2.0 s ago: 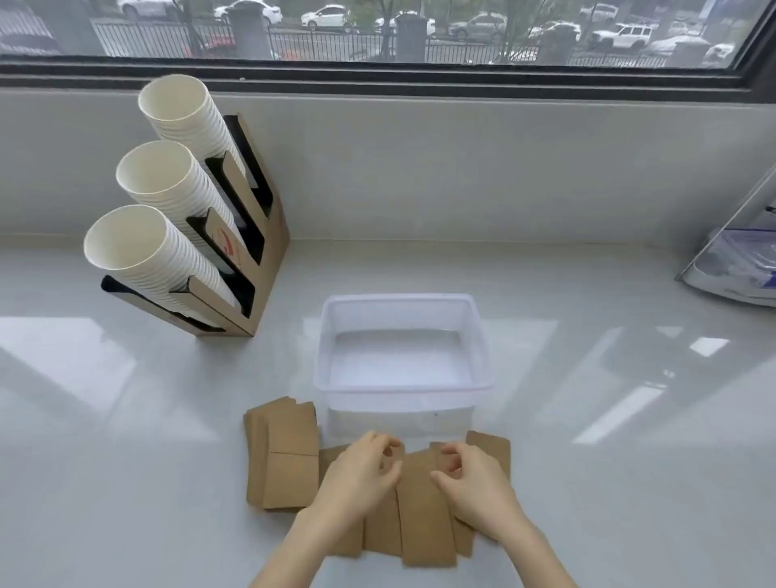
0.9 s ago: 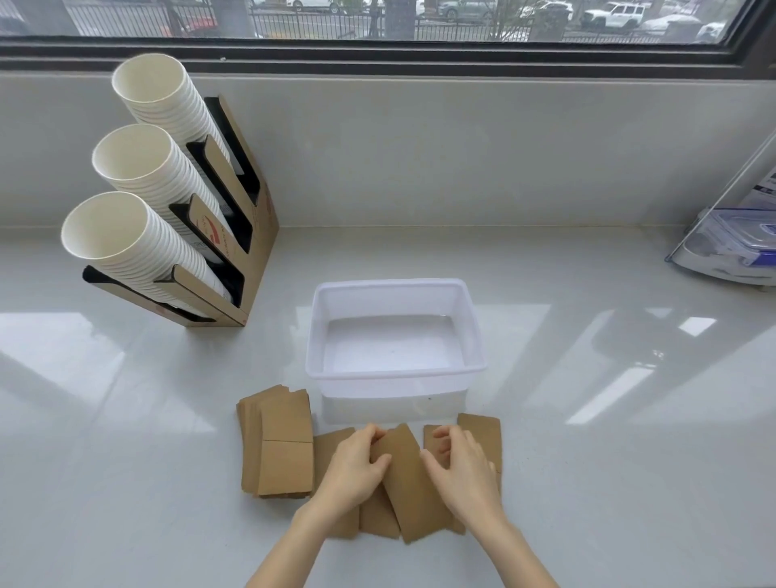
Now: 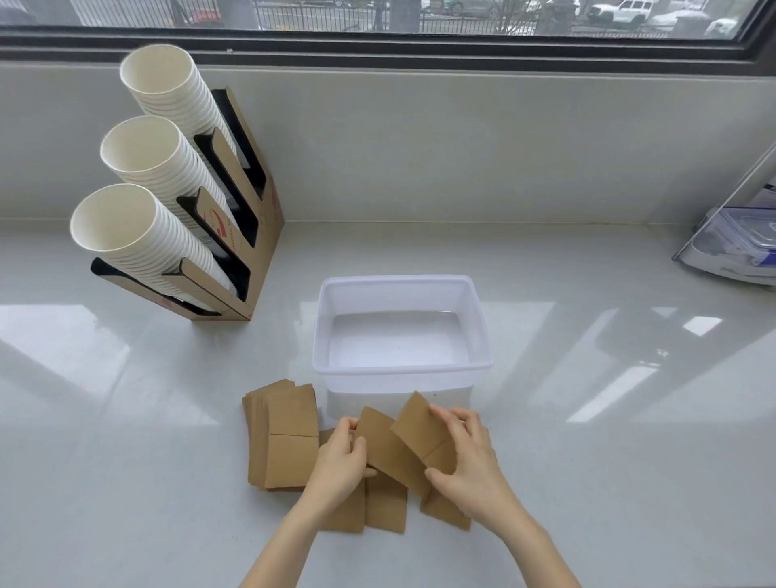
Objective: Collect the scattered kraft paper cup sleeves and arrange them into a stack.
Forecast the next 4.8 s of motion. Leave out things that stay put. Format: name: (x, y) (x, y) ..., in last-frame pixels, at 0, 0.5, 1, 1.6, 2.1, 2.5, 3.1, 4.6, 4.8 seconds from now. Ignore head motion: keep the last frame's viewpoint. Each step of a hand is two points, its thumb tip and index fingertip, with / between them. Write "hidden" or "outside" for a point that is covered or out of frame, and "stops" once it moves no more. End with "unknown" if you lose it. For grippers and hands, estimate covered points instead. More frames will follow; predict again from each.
kraft paper cup sleeve: (430, 438) (392, 446) (374, 435) (378, 443) hidden hidden hidden hidden hidden
kraft paper cup sleeve: (445, 490) (445, 490) (443, 470) (421, 442) (389, 447) (381, 440) (321, 418) hidden hidden
kraft paper cup sleeve: (386, 492) (386, 492) (386, 492) (386, 492) (386, 492) (386, 492) (388, 479) (381, 433) (378, 429)
left hand: (358, 431)/(372, 427) (371, 431)/(376, 431) (344, 422)/(345, 418) (351, 430)/(354, 415) (360, 429)/(379, 425) (363, 427)/(367, 417) (302, 405)/(307, 395) (366, 415)/(367, 408) (363, 421)/(362, 407)
right hand: (426, 464)/(425, 399) (401, 472)/(384, 416) (417, 465)/(465, 425) (414, 460)/(415, 398) (406, 467)/(377, 421) (385, 460)/(373, 407) (375, 468)/(399, 413) (384, 410)/(371, 386) (381, 406)/(370, 385)

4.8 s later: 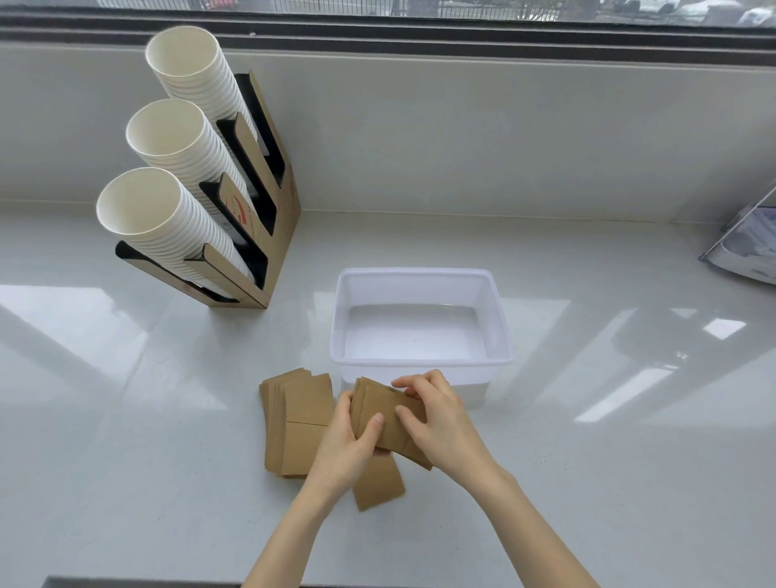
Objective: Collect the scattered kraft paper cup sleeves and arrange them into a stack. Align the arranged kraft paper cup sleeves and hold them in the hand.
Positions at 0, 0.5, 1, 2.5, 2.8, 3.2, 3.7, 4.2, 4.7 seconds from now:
kraft paper cup sleeve: (395, 421) (338, 407) (337, 405) hidden hidden hidden hidden hidden hidden
kraft paper cup sleeve: (376, 473) (376, 473) (374, 446) (423, 419) (433, 439) (433, 438) (426, 413) (330, 408) (288, 402)
left hand: (381, 413)/(380, 398) (311, 400)/(304, 379) (310, 398)/(302, 378) (389, 421)/(392, 407) (395, 452)/(393, 412) (392, 450)/(396, 428) (388, 420)/(392, 408) (332, 392)/(335, 382) (292, 386)/(280, 365)
right hand: (399, 399)/(388, 377) (375, 445)/(393, 410) (376, 467)/(402, 427) (442, 428)/(445, 397) (454, 448)/(451, 408) (453, 449)/(446, 420) (444, 424)/(444, 404) (377, 412)/(371, 402) (336, 404)/(336, 404)

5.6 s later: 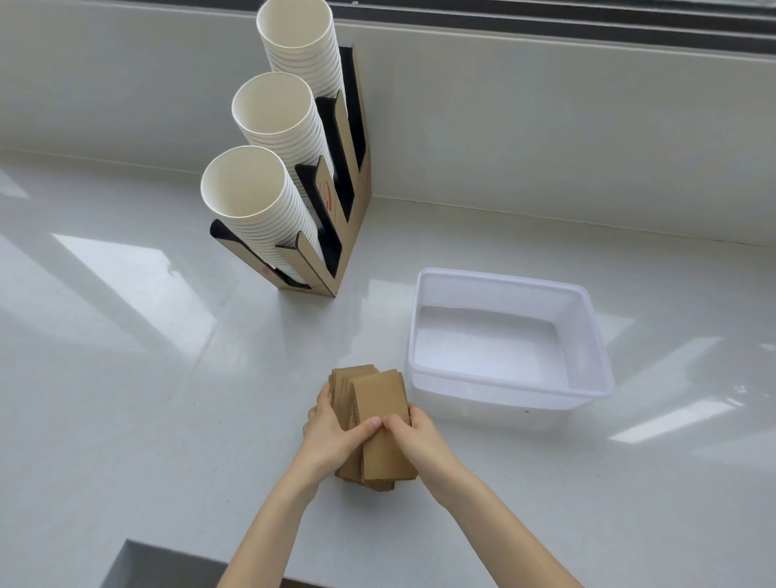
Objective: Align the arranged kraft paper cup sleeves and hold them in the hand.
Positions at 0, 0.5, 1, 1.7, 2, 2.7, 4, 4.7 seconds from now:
stack of kraft paper cup sleeves: (372, 427) (370, 426) (369, 440) (420, 440) (436, 440) (478, 444) stops
left hand: (381, 418)/(330, 379) (375, 415)/(326, 375) (381, 441)/(348, 403) (428, 453)/(407, 414) (448, 450)/(424, 413) (458, 468)/(427, 400) (468, 479)/(429, 395) (458, 485)/(435, 409)
right hand: (383, 414)/(381, 407) (380, 414)/(375, 403) (381, 430)/(379, 399) (453, 488)/(459, 420) (472, 483)/(467, 437) (510, 481)/(522, 418) (494, 488)/(528, 415) (497, 484)/(520, 414)

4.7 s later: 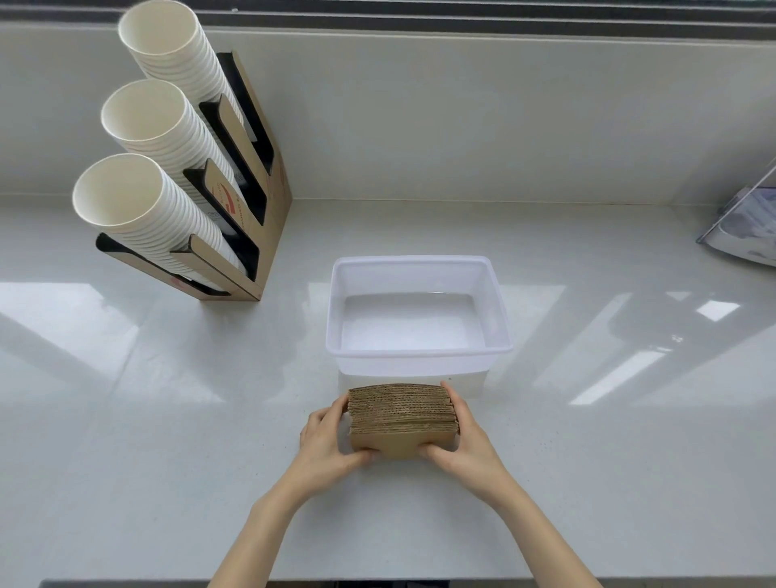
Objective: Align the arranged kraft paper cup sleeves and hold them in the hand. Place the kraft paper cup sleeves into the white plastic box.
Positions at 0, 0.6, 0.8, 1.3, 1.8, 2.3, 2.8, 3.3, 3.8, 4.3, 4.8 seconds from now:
stack of kraft paper cup sleeves: (403, 421) (395, 419) (387, 412) (390, 401) (394, 332) (387, 280) (385, 283) (370, 312) (360, 320) stops
left hand: (381, 454)/(360, 389) (369, 425)/(365, 391) (358, 415)/(359, 385) (359, 391)/(367, 361) (376, 317)/(372, 297) (370, 265)/(363, 258) (346, 256)/(341, 251) (331, 290)/(338, 281) (329, 294)/(338, 283) (328, 293)/(337, 281) (329, 290)/(328, 281)
right hand: (420, 447)/(438, 380) (407, 434)/(432, 373) (399, 427)/(419, 370) (390, 384)/(388, 358) (394, 316)/(389, 328) (388, 267)/(379, 285) (386, 271)/(382, 288) (369, 296)/(373, 316) (364, 306)/(380, 318) (352, 304)/(373, 313) (364, 299)/(382, 298)

